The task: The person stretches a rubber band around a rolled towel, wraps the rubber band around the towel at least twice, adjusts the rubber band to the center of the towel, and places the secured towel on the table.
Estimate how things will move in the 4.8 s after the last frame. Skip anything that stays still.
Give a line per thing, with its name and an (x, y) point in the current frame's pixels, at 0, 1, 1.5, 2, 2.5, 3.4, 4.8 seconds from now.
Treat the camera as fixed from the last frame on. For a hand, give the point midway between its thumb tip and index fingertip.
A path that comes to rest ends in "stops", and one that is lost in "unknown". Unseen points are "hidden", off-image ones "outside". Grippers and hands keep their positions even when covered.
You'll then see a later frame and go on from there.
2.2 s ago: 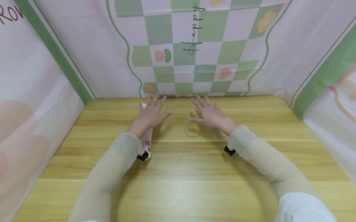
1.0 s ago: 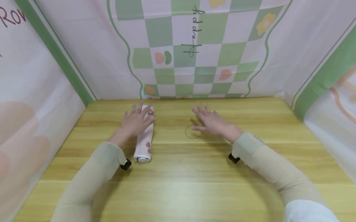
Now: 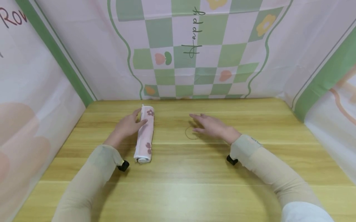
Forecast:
rolled pink floral towel: (145, 134) (145, 134) (146, 133) (146, 133) (147, 133) (149, 134) (154, 132)
left hand: (152, 113) (149, 119) (150, 119) (150, 120) (153, 123) (155, 122) (162, 126)

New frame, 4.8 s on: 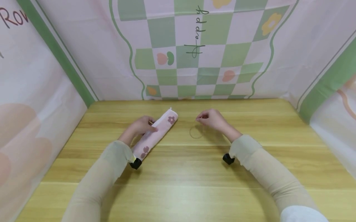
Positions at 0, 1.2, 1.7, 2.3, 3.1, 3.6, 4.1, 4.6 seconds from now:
rolled pink floral towel: (156, 133) (157, 127) (158, 124) (160, 125) (164, 128) stops
thin brown rubber band: (196, 131) (198, 127) (199, 123) (198, 119) (195, 116) (193, 117) stops
left hand: (164, 126) (164, 122) (166, 121) (168, 121) (172, 125) (175, 125) stops
right hand: (204, 119) (205, 116) (206, 113) (205, 110) (200, 109) (197, 109) (195, 110) (195, 111)

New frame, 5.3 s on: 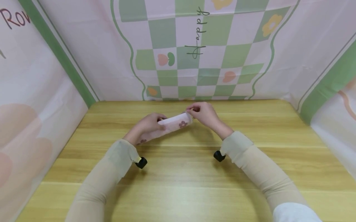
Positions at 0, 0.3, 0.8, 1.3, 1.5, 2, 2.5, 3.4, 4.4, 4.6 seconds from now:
thin brown rubber band: (190, 118) (188, 116) (185, 111) (183, 109) (183, 109) (180, 118) (177, 119) (177, 114) stops
left hand: (174, 124) (174, 122) (174, 119) (174, 116) (174, 115) (175, 119) (176, 120) (173, 117) (178, 116) (177, 115)
right hand: (194, 111) (194, 112) (195, 112) (193, 116) (192, 117) (187, 115) (184, 116) (188, 120) stops

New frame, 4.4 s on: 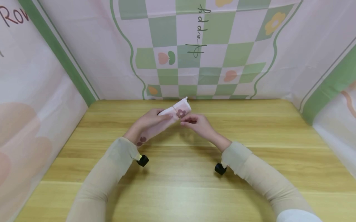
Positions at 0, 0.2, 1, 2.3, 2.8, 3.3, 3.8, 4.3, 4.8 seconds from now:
rolled pink floral towel: (165, 121) (164, 120) (162, 120) (159, 117) (158, 117) (156, 116) stops
left hand: (178, 115) (178, 114) (174, 111) (171, 108) (169, 105) (168, 103) stops
right hand: (189, 122) (189, 122) (191, 122) (197, 126) (199, 125) (202, 126) (205, 128) (207, 129) (208, 132)

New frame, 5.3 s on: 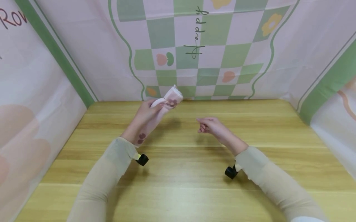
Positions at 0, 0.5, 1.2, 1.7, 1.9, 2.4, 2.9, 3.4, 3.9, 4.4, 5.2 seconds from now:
rolled pink floral towel: (159, 115) (161, 116) (160, 116) (163, 115) (163, 115) (166, 116) (168, 117) stops
thin brown rubber band: (181, 110) (186, 107) (177, 106) (180, 104) (183, 100) (187, 101) (193, 104) (194, 106) (190, 106) (184, 113) (184, 116)
left hand: (170, 103) (173, 102) (172, 102) (174, 102) (173, 101) (177, 102) (182, 106) (184, 108) (183, 110) (184, 113) (187, 116)
right hand: (208, 124) (209, 111) (195, 115) (202, 111) (204, 100) (210, 101) (217, 100) (216, 94) (204, 98) (198, 105) (191, 112)

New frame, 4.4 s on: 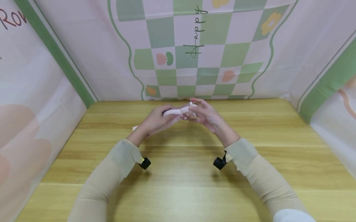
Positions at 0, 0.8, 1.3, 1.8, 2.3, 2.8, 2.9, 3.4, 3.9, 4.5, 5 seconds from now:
thin brown rubber band: (184, 112) (184, 116) (182, 114) (181, 112) (179, 108) (181, 107) (181, 106) (179, 110) (179, 111) (176, 110) (173, 107)
left hand: (184, 113) (187, 116) (184, 113) (183, 113) (180, 108) (177, 105) (177, 105) (176, 106) (180, 110) (182, 108) (179, 106)
right hand: (198, 104) (191, 112) (191, 109) (190, 109) (199, 107) (201, 107) (200, 109) (194, 116) (190, 117) stops

